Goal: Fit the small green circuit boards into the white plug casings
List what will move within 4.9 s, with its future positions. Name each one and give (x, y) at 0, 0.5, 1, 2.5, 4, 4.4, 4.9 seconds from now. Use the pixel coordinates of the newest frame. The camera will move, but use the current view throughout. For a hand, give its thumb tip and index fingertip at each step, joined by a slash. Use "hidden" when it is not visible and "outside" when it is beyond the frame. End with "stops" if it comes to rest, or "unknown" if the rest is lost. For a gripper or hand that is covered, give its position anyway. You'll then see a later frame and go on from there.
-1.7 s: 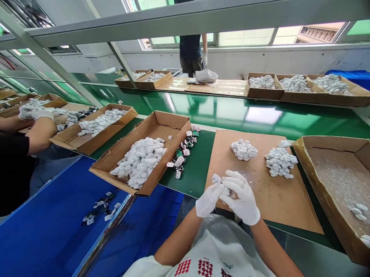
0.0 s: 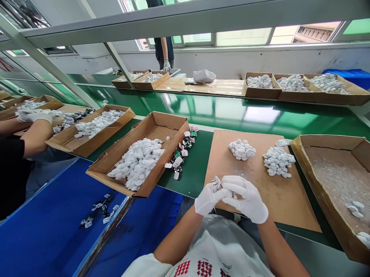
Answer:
right hand: (223, 196)/(220, 187) (231, 195)/(225, 195) (227, 193)/(226, 185) (225, 190)/(225, 181) (227, 187)/(226, 186) (236, 185)/(231, 181) (230, 188)/(227, 180)

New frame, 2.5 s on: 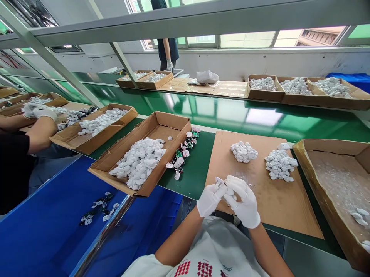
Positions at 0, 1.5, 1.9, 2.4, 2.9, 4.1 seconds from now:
small green circuit board with white plug end: (220, 183) (223, 182) (221, 181) (221, 182) (223, 192) (220, 178)
left hand: (226, 186)/(231, 194) (224, 179)/(230, 202) (221, 177)/(229, 191) (227, 183)/(231, 176) (226, 190)/(229, 177) (222, 178)/(229, 169)
right hand: (226, 192)/(226, 183) (228, 189)/(227, 188) (237, 187)/(232, 183) (231, 190)/(228, 182) (228, 193)/(225, 184) (227, 190)/(224, 179)

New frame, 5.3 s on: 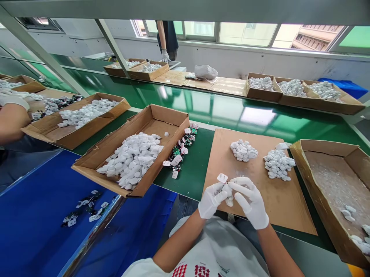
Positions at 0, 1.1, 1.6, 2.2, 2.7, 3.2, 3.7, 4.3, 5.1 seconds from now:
small green circuit board with white plug end: (224, 181) (231, 179) (230, 182) (229, 184) (229, 187) (233, 179) (226, 144) (205, 147) (242, 123)
left hand: (227, 191)/(228, 198) (220, 182)/(226, 192) (223, 182)/(228, 193) (220, 179)/(228, 194) (223, 184)/(229, 196) (229, 185)/(230, 189) (221, 181)/(226, 170) (219, 163)/(220, 167) (219, 166)/(215, 156)
right hand: (234, 193)/(227, 185) (228, 187)/(227, 184) (229, 189)/(228, 184) (228, 185)/(224, 182) (225, 182)/(222, 183) (230, 188)/(223, 178) (236, 156)/(231, 151) (222, 156)/(218, 152) (240, 120)/(241, 117)

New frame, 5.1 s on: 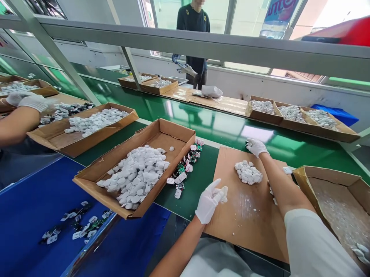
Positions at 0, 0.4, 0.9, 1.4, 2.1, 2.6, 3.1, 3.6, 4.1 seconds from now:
left hand: (226, 190)/(221, 177) (226, 191)/(220, 179) (226, 198)/(229, 193) (231, 201)/(229, 202) (233, 206)/(234, 213) (228, 203)/(231, 205) (232, 209)/(238, 199) (228, 210)/(233, 189) (241, 218)/(236, 190)
right hand: (244, 141)/(245, 137) (230, 190)/(222, 183) (238, 195)/(234, 194) (235, 205)/(229, 204) (233, 205)/(231, 208) (234, 202)/(230, 200) (229, 209)/(229, 210) (236, 198)/(233, 197) (236, 200)/(232, 201)

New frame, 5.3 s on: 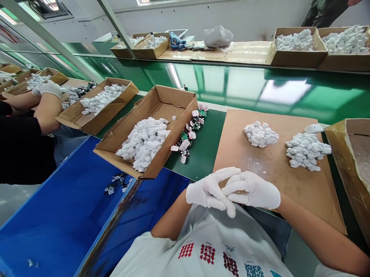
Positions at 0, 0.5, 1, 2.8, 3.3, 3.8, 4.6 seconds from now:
small green circuit board with white plug end: (184, 156) (184, 156) (184, 156) (184, 156) (184, 156) (181, 158) (225, 172)
right hand: (227, 197)/(225, 198) (227, 195)/(229, 198) (229, 185)/(226, 186) (318, 152)/(314, 146) (261, 115)/(263, 110) unknown

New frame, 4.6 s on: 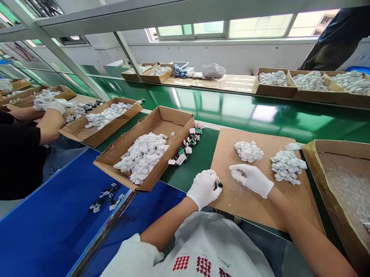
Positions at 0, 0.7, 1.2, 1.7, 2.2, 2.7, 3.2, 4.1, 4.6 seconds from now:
small green circuit board with white plug end: (217, 185) (237, 163) (237, 164) (236, 165) (238, 164) (238, 162) stops
left hand: (218, 187)/(217, 183) (240, 160)/(237, 157) (238, 159)/(244, 159) (238, 160)/(243, 156) (239, 165)/(239, 158) (237, 165)/(239, 157) (236, 158)/(238, 150) (237, 160)/(238, 146) (238, 162)/(239, 154)
right hand: (234, 174)/(230, 169) (245, 163)/(242, 158) (243, 161)/(242, 157) (240, 163)/(242, 163) (240, 163)/(241, 161) (244, 163)/(240, 160) (243, 161)/(240, 154) (238, 162)/(239, 154) (239, 163)/(239, 159)

